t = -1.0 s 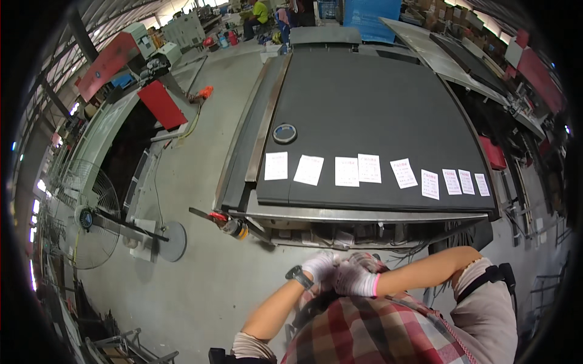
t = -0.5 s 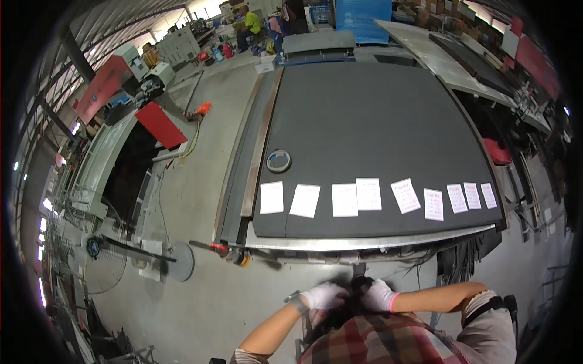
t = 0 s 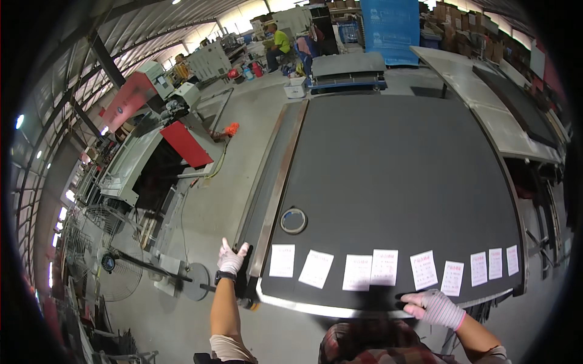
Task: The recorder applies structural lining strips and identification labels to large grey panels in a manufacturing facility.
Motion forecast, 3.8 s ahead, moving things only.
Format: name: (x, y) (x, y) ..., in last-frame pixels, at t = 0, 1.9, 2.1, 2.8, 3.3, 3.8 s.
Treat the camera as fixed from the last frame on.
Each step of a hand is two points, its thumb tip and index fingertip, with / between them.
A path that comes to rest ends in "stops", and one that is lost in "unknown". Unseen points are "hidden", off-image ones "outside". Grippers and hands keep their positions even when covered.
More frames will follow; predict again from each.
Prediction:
roll of dark tape: (293, 220) (293, 220) (293, 220) (367, 278) outside hidden
left hand: (247, 247)/(221, 240) (273, 187)/(262, 192) (286, 176)/(274, 179) (353, 272)/(364, 259) outside outside
right hand: (406, 310)/(404, 300) (501, 197)/(510, 202) (512, 192)/(520, 186) (361, 301)/(376, 280) outside outside

